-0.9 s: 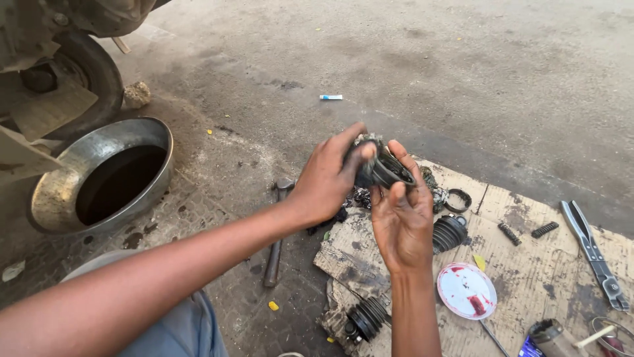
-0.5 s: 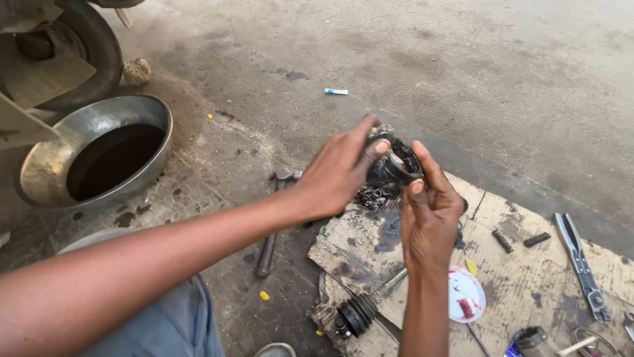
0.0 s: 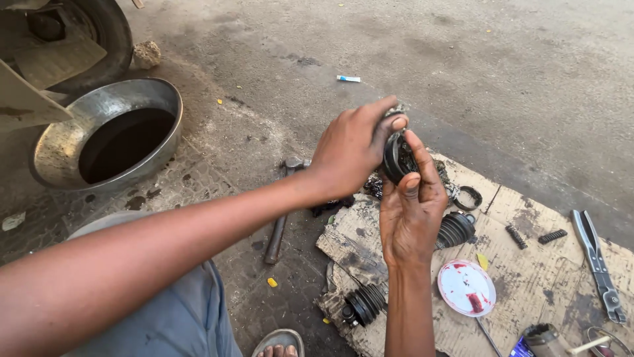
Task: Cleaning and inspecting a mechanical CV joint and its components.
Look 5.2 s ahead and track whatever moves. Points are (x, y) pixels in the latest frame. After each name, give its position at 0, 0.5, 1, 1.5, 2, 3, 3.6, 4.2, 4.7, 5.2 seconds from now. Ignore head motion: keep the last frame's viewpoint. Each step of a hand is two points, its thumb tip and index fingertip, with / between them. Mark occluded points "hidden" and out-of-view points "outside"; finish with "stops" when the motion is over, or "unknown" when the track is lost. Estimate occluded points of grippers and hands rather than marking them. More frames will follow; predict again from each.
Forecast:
large grooved metal ring: (399, 157) (449, 153) (372, 203) (332, 211) (318, 214) (418, 164) (388, 176) (367, 133) (359, 130) (368, 132)
dark greasy wiping rag: (388, 124) (372, 139) (383, 140) (342, 104) (345, 124) (349, 159) (366, 177) (312, 153) (304, 152) (312, 163)
left hand: (395, 121)/(389, 108) (387, 115)/(378, 114) (388, 122)/(400, 119) (341, 84)/(358, 86) (352, 147)/(358, 148) (377, 127)/(352, 150) (374, 215)/(424, 146) (375, 127)/(389, 140) (361, 113)/(388, 133) (359, 98)/(410, 122)
right hand: (414, 180)/(410, 138) (491, 165)/(437, 135) (400, 192)/(376, 132) (330, 207)/(351, 141) (295, 228)/(329, 189) (459, 161)/(417, 155) (431, 156)/(394, 143) (365, 177)/(364, 140) (325, 192)/(345, 138) (297, 209)/(338, 148)

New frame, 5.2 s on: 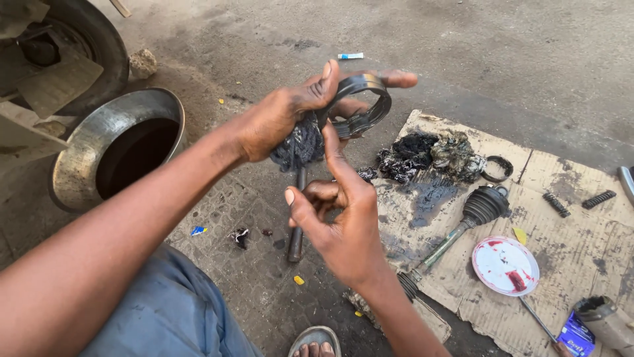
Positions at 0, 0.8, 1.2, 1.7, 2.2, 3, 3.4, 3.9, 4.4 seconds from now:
large grooved metal ring: (357, 104) (392, 119) (418, 112) (434, 28) (389, 76) (364, 73) (370, 78) (365, 144) hidden
dark greasy wiping rag: (299, 145) (334, 162) (361, 163) (398, 133) (364, 143) (349, 130) (358, 132) (380, 138) hidden
left hand: (339, 66)/(403, 87) (378, 97)/(396, 93) (397, 96)/(422, 98) (424, 83)/outside (391, 66)/(390, 43) (331, 32)/(379, 69) (351, 27)/(385, 76) (363, 111)/(371, 149) (392, 154)/(375, 149)
right hand: (292, 195)/(330, 127) (334, 187)/(369, 129) (397, 183)/(388, 112) (562, 211)/(445, 101) (339, 162)/(335, 169) (344, 148)/(351, 124) (364, 146)/(380, 139) (376, 145)/(389, 117) (388, 150)/(369, 178)

